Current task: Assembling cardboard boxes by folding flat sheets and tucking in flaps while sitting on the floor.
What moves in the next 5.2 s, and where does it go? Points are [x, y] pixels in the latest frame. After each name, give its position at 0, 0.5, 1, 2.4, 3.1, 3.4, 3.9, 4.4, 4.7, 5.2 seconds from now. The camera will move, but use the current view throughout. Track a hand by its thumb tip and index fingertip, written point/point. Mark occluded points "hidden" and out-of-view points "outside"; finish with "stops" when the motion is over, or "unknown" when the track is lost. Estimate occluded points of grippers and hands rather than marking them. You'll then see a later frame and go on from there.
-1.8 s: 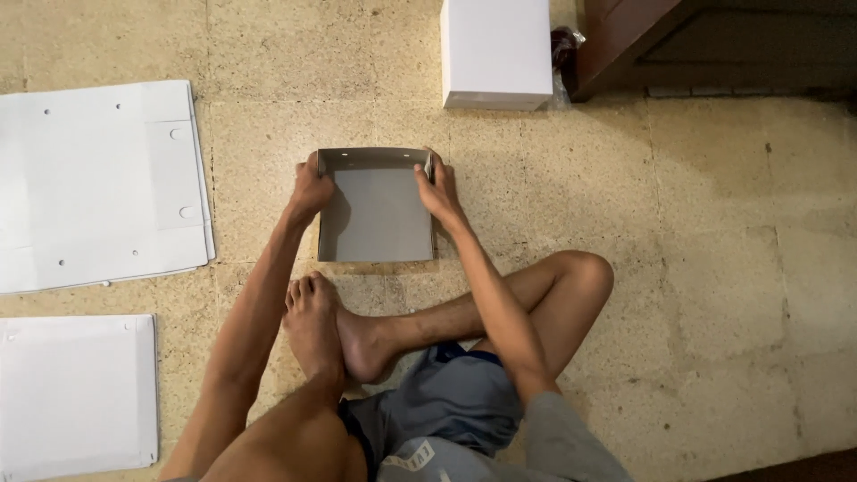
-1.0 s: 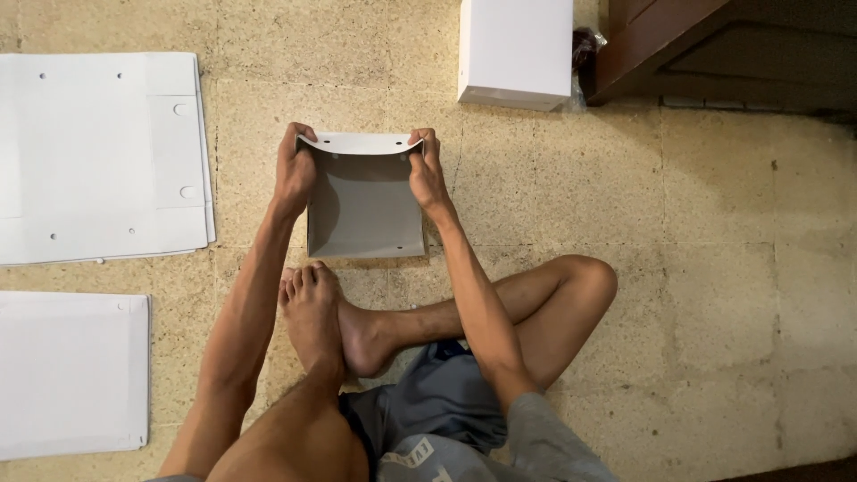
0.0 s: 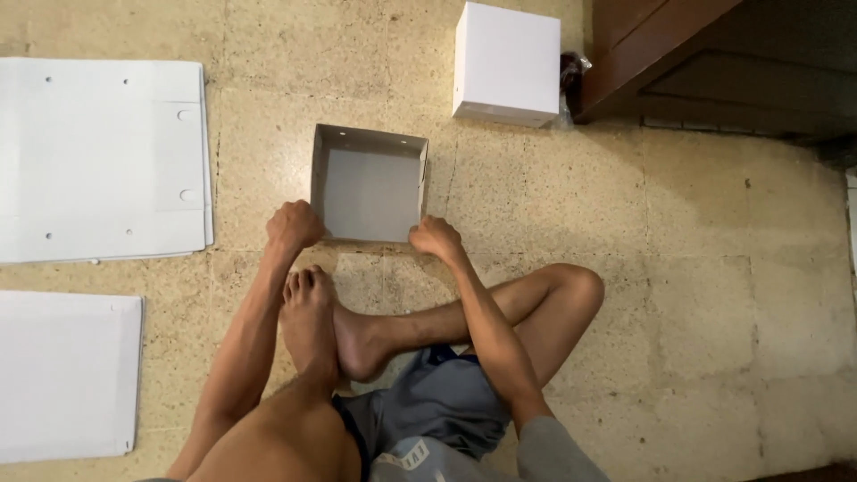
deep open cardboard box, grey inside: [370, 185] [350, 183] [312, 182] [291, 188] stops
white and grey cardboard lid sheet: [62, 376] [62, 376] [62, 376] [62, 376] [93, 375] [100, 369] [109, 364] [45, 384] [83, 318] [399, 192]
left hand: [311, 222]/[306, 226] [295, 220]/[288, 230] [231, 222]/[229, 228] [225, 419]/[217, 403] [228, 418]/[222, 399] [230, 416]/[222, 398] [232, 418]/[226, 399] [226, 416]/[222, 396] stops
right hand: [416, 236]/[428, 241] [396, 219]/[411, 236] [374, 209]/[390, 228] [139, 334]/[149, 292] [150, 326]/[149, 290] [152, 320]/[150, 286] [155, 314]/[155, 283] [76, 316]/[85, 303] [144, 267]/[153, 256] [495, 192]/[499, 196]

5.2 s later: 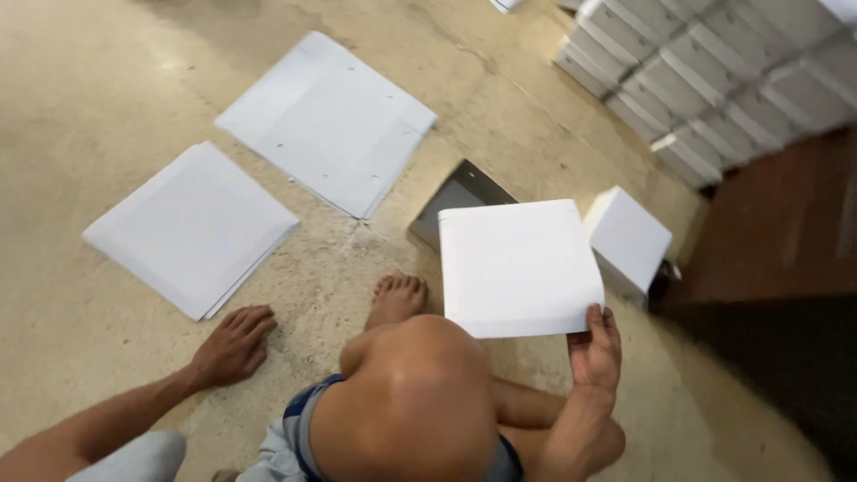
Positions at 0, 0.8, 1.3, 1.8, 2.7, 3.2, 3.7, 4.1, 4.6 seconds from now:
deep open cardboard box, grey inside: [455, 198] [488, 221] [481, 208] [481, 208] [497, 208] [489, 192] [503, 189] stops
white and grey cardboard lid sheet: [520, 269] [587, 332] [605, 326] [546, 325] [527, 313] [527, 315] [525, 317] [521, 319] [517, 318]
left hand: [262, 354]/[270, 333] [466, 266]/[476, 254] [480, 266]/[489, 253] [466, 304]/[463, 297] [487, 304]/[496, 276] [512, 266]/[514, 240] [513, 259]/[516, 257] [510, 264]/[508, 261] [502, 264]/[505, 253]
right hand: [595, 310]/[595, 314] [650, 361]/[654, 362] [565, 270]/[587, 267] [583, 343]/[604, 352] [576, 332]/[579, 329] [578, 328]/[582, 325] [581, 320]/[582, 316] [573, 317]/[574, 320] [570, 316]/[575, 314]

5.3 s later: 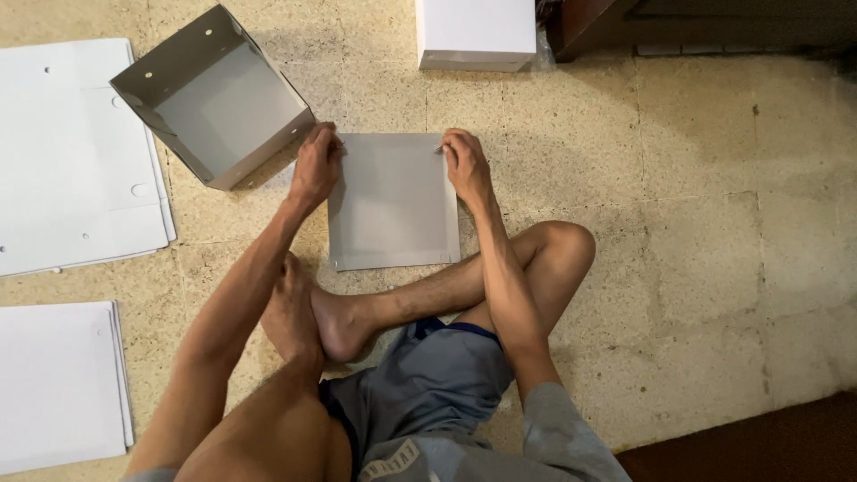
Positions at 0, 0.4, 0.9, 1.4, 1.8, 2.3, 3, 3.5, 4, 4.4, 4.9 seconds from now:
white and grey cardboard lid sheet: [392, 201] [388, 205] [401, 193] [410, 169] [378, 150] [362, 137] [363, 127] [360, 129] stops
left hand: [339, 151]/[337, 145] [339, 158]/[338, 155] [362, 120]/[364, 123] [428, 217]/[427, 196] [375, 219]/[381, 214] [409, 216]/[403, 218] [399, 198]/[399, 198] [390, 199]/[391, 197] stops
right hand: [445, 146]/[441, 146] [436, 150]/[433, 151] [461, 149]/[453, 137] [491, 178]/[492, 175] [433, 208]/[440, 206] [412, 202]/[418, 207] [407, 197]/[404, 199] [399, 196]/[397, 200] stops

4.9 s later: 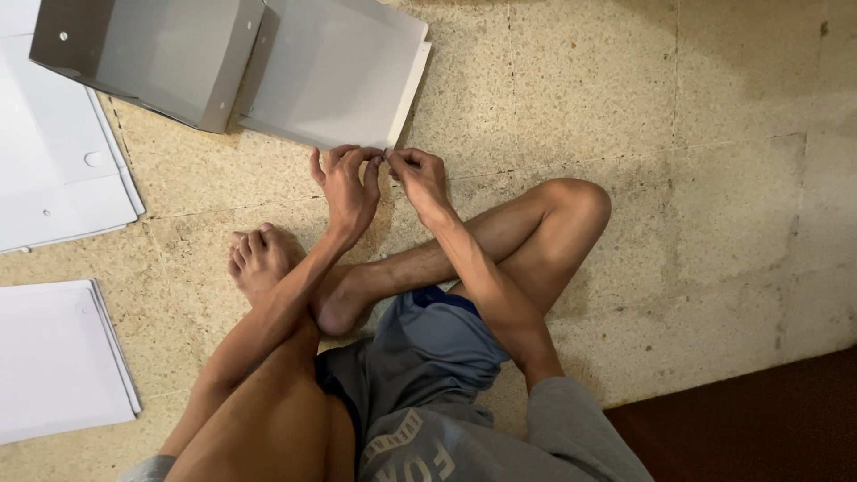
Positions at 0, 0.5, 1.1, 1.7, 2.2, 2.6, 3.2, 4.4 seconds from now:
white and grey cardboard lid sheet: [335, 71] [335, 69] [335, 75] [355, 136] [348, 138] [342, 146] [340, 148] [347, 126]
left hand: [377, 157]/[380, 156] [376, 159]/[378, 158] [381, 171]/[382, 170] [408, 211]/[399, 211] [435, 99]/[427, 100] [419, 118]/[420, 112] [418, 123]/[420, 116] [451, 154]/[450, 152]
right hand: [386, 153]/[385, 162] [385, 156]/[383, 161] [391, 161]/[390, 174] [441, 118]/[440, 125] [436, 121]/[434, 123] [437, 115]/[428, 122] [431, 116]/[424, 121] [462, 116]/[454, 147]

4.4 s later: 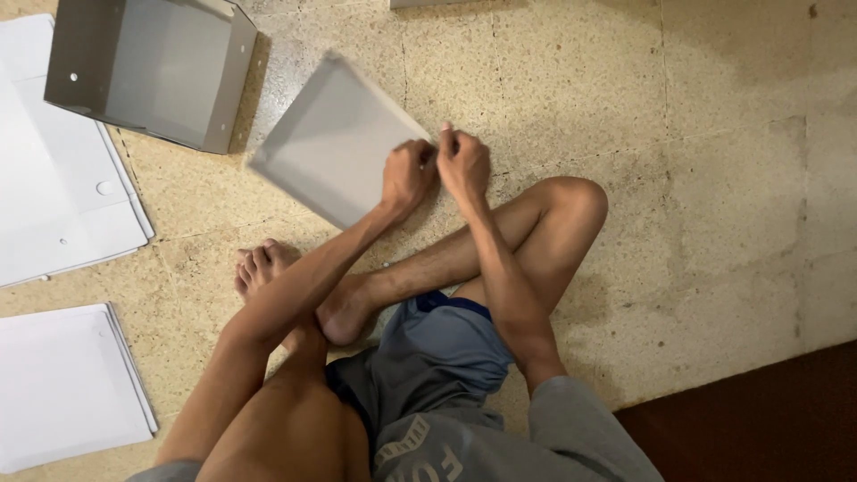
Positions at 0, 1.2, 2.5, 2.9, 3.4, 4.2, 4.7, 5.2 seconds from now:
white and grey cardboard lid sheet: [340, 145] [353, 125] [328, 118] [325, 109] stops
left hand: [441, 165]/[441, 164] [333, 216]/[340, 221] [376, 192]/[373, 196] [372, 184]/[371, 187] [366, 180]/[365, 179] [367, 185]/[368, 185] [365, 189]/[365, 187] [367, 194]/[364, 189]
right hand: [449, 128]/[444, 159] [436, 143]/[438, 142] [390, 185]/[393, 190] [382, 183]/[383, 187] [377, 179]/[378, 183] [377, 185]/[374, 185] [380, 196]/[373, 188] [381, 200]/[370, 192]

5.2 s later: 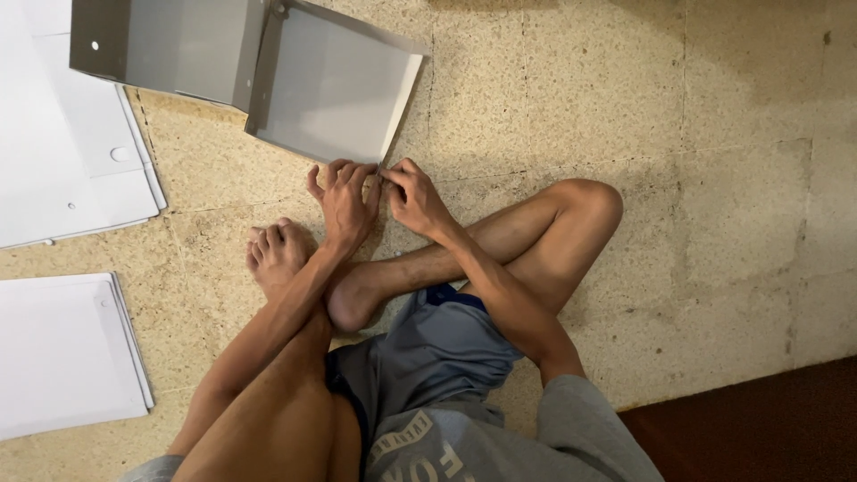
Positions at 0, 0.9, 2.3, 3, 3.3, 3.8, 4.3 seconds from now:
white and grey cardboard lid sheet: [335, 84] [396, 89] [418, 110] [399, 102] [400, 127] [386, 145] [374, 152]
left hand: [377, 176]/[375, 171] [365, 175]/[364, 176] [358, 178]/[361, 154] [378, 199]/[384, 191] [424, 216]/[421, 218] [448, 129]/[453, 113] [444, 90]/[447, 97]
right hand: [391, 184]/[380, 175] [373, 174]/[377, 174] [370, 173]/[375, 175] [402, 183]/[395, 175] [480, 128]/[495, 113] [461, 117]/[456, 122] [450, 123]/[449, 125]

